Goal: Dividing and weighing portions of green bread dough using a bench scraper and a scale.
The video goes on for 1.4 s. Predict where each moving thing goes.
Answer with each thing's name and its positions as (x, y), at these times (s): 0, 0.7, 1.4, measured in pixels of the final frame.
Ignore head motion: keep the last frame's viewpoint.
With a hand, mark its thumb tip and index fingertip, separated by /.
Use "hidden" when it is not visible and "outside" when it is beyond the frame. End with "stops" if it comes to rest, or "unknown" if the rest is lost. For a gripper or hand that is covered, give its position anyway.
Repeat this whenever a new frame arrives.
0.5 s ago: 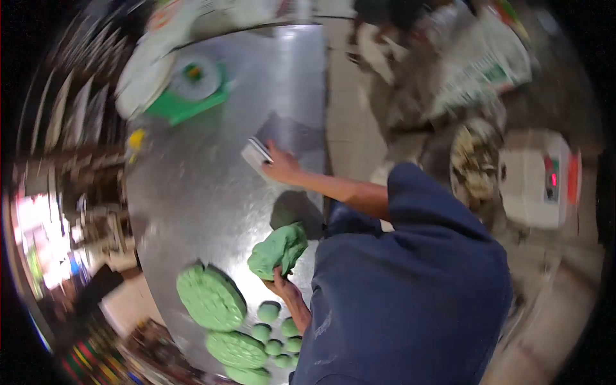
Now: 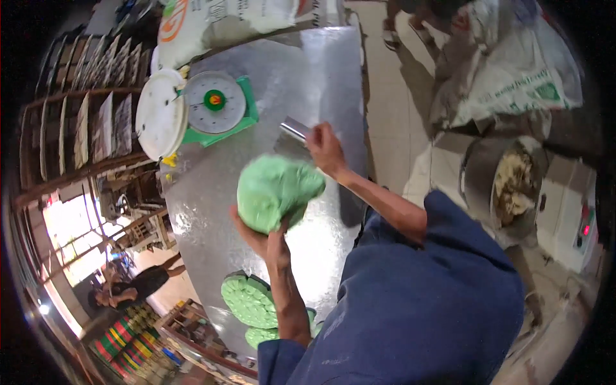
metal bench scraper: (295, 137) (294, 162) (294, 162)
irregular lump of green dough: (276, 192) (290, 84) (292, 310)
left hand: (284, 214)/(241, 195) (314, 252)/(300, 249) (338, 357)/(336, 362)
right hand: (306, 137)/(315, 131) (308, 74)/(310, 69) (322, 343)/(313, 336)

